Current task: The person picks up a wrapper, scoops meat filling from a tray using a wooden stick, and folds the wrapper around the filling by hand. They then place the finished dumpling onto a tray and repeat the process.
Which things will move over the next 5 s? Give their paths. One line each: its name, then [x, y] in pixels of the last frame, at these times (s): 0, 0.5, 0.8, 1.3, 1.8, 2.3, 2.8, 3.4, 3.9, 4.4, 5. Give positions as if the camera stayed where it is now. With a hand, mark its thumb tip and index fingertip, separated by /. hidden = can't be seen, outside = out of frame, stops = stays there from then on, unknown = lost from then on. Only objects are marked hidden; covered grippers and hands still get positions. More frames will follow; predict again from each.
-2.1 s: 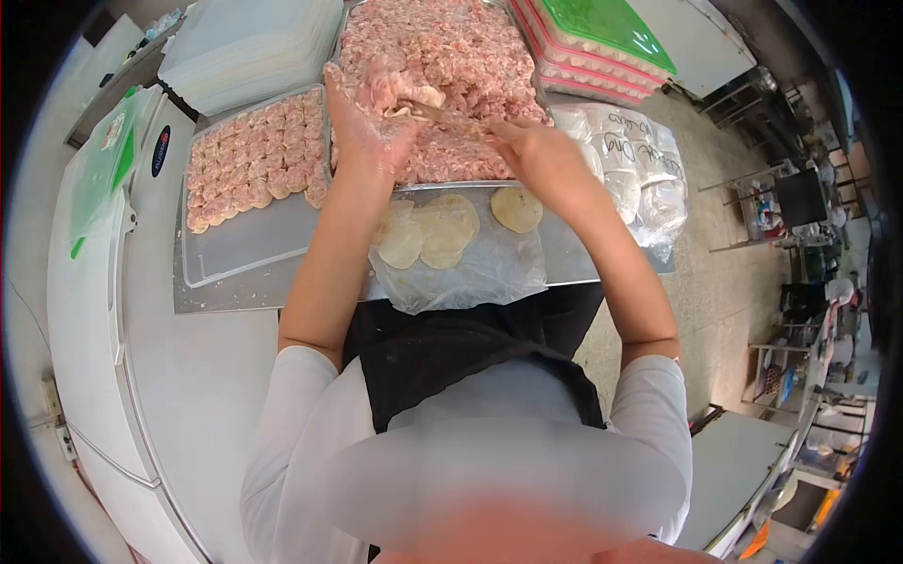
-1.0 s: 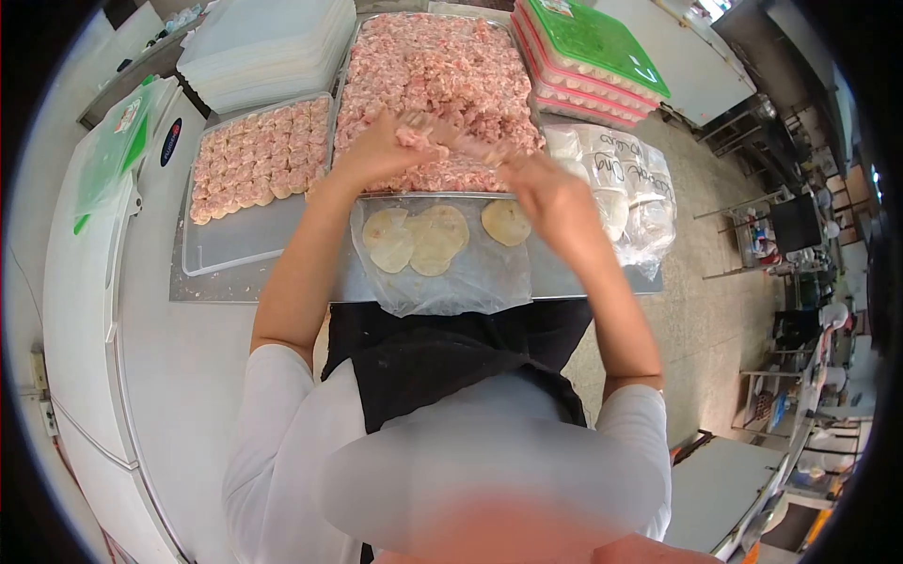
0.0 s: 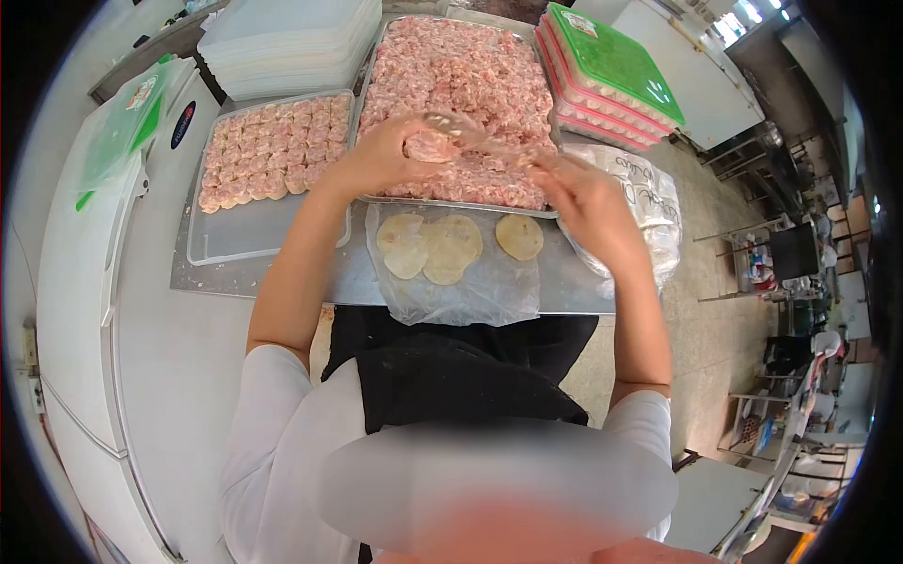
flat wooden filling stick: [491, 144] [521, 122] [520, 122] [542, 135] [525, 157] [490, 175] [516, 135] [493, 160] [485, 171] [528, 166] [498, 139]
meat dumpling in a round wrapper: [427, 145] [274, 181] [309, 199] stops
round dumpling wrapper: [454, 241] [454, 241] [454, 241] [454, 241] [454, 241] [454, 241] [463, 239] [454, 236] [446, 248] [471, 230] [463, 130]
left hand: [441, 168]/[435, 141] [281, 198]/[263, 163] [313, 211]/[286, 169] [326, 210]/[323, 175] [447, 265]/[451, 251] [455, 249]/[454, 243] [457, 238]/[454, 233] [445, 246]/[452, 237] [449, 237]/[455, 234] [472, 211]/[480, 204] [443, 96]/[463, 94]
right hand: [539, 180]/[536, 162] [537, 162]/[527, 153] [536, 166]/[529, 155] [571, 148]/[572, 142] [556, 167]/[566, 170] [509, 187]/[520, 192] [533, 139]/[540, 143] [504, 165]/[517, 171] [501, 180]/[513, 188] [536, 164]/[525, 178] [518, 163]/[500, 171]

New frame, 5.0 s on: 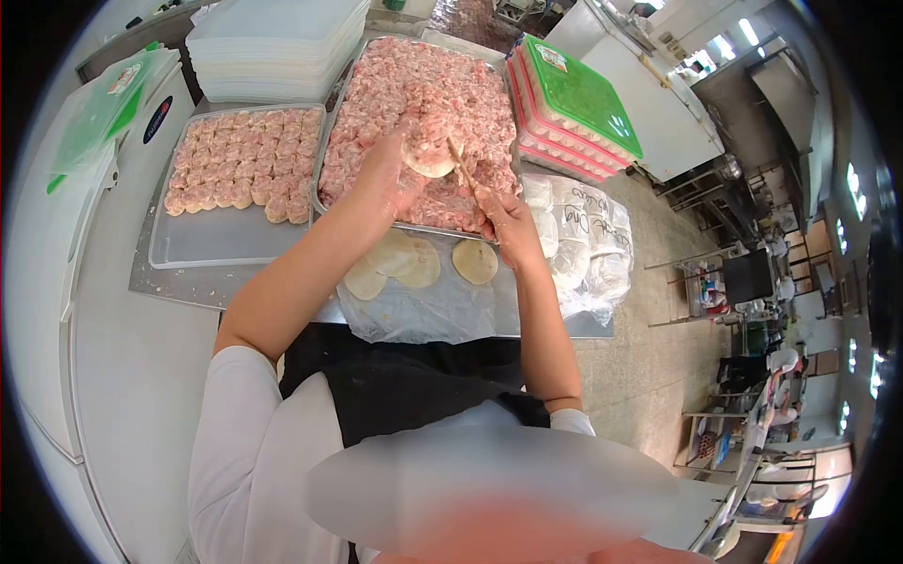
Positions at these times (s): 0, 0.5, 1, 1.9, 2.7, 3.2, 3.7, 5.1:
flat wooden filling stick: [463, 166] [488, 197] [441, 187] [487, 176] [491, 165] [460, 174] [458, 165] [508, 190]
round dumpling wrapper: [430, 155] [399, 139] [366, 152] [402, 151] [462, 200] [435, 153] [406, 146] [414, 162]
left hand: [415, 121]/[434, 120] [424, 108]/[402, 122] [381, 147]/[372, 140] [397, 148]/[395, 152] [447, 192]/[469, 181] [406, 120]/[441, 119] [370, 111]/[415, 111] [425, 193]/[430, 144]
right hand: [480, 190]/[462, 197] [505, 199]/[511, 204] [458, 198]/[469, 203] [501, 186]/[498, 208] [477, 179]/[476, 179] [475, 199]/[475, 203] [501, 197]/[501, 183] [536, 212]/[536, 208]

